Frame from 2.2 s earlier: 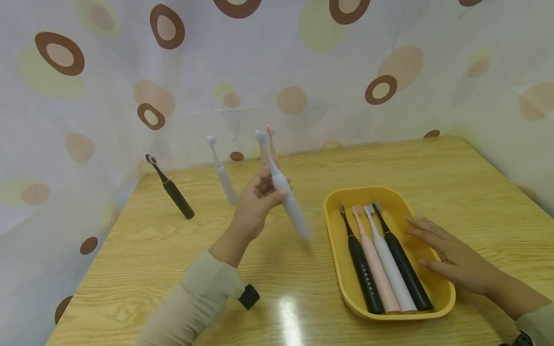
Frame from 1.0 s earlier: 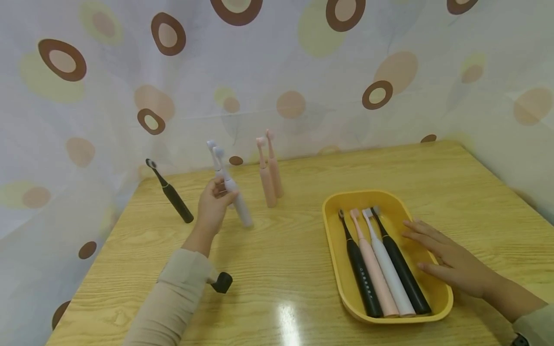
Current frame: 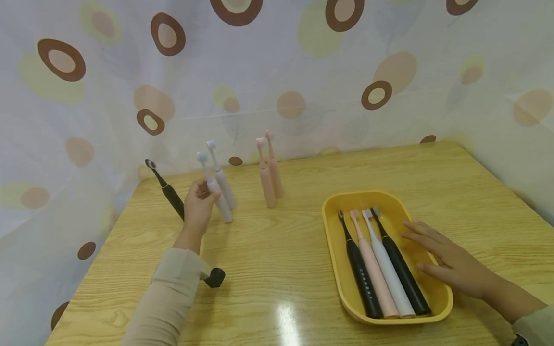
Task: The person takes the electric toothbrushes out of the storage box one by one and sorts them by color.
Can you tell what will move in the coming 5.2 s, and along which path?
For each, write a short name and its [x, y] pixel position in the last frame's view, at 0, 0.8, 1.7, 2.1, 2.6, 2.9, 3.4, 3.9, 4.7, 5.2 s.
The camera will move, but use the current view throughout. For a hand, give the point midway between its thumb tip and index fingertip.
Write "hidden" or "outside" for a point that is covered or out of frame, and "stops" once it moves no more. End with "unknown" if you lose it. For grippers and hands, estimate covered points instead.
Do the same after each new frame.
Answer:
left hand: [225, 185] [223, 185] [222, 184] [218, 185] [223, 190] [242, 196] [273, 202] [304, 210] [345, 218] [361, 223]

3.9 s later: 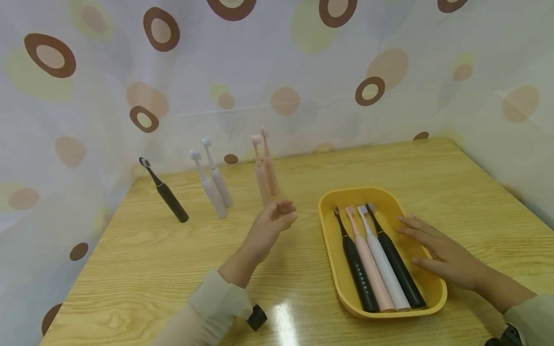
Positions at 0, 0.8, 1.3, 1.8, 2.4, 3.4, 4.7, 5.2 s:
black electric toothbrush: [354, 263] [354, 263] [354, 263] [354, 263] [354, 263] [355, 262] [361, 252] [358, 251]
left hand: [300, 207] [341, 215] [356, 219] [364, 222] [358, 219] [356, 216] [368, 218] [362, 218]

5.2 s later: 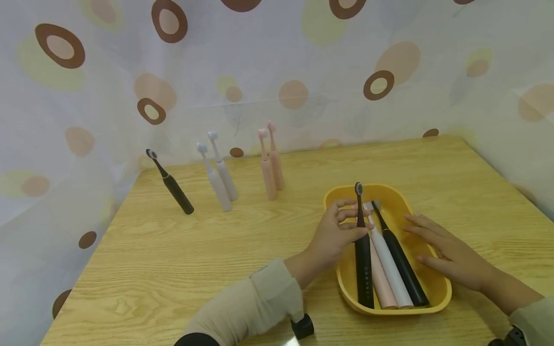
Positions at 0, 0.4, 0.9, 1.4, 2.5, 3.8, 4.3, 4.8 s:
black electric toothbrush: [363, 248] [366, 251] [372, 253] [364, 239] [290, 197] [190, 195] [169, 197] [157, 195]
left hand: [368, 215] [376, 232] [382, 248] [371, 227] [297, 191] [203, 189] [182, 190] [169, 189]

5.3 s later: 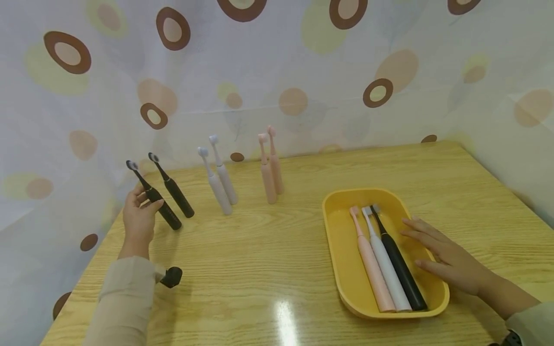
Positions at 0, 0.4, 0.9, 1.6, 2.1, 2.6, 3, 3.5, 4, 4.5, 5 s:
left hand: [168, 191] [170, 191] [170, 189] [170, 189] [164, 187] [159, 189] [166, 194] [184, 197] [205, 195] [235, 199] [263, 203]

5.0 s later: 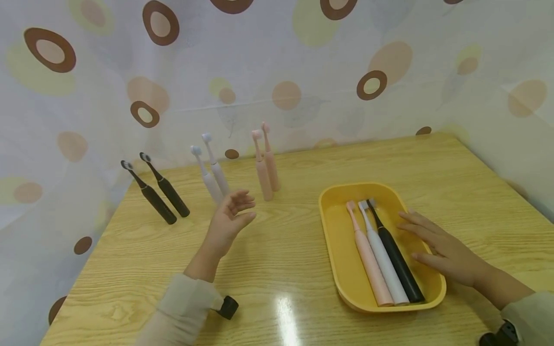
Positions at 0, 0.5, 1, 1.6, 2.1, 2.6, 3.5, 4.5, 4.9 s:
left hand: [259, 202] [287, 206] [314, 213] [339, 225] [355, 230] [365, 230] [372, 221] [373, 223] [376, 227]

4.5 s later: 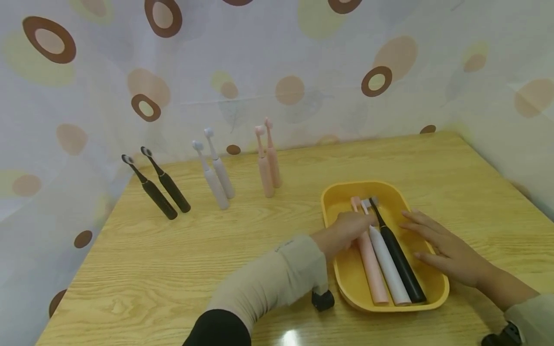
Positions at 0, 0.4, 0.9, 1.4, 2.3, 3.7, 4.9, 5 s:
pink electric toothbrush: [368, 254] [371, 252] [373, 252] [380, 251] [379, 247] [349, 220] [297, 215] [293, 213]
left hand: [375, 222] [378, 227] [377, 227] [383, 218] [384, 229] [351, 203] [302, 201] [298, 201]

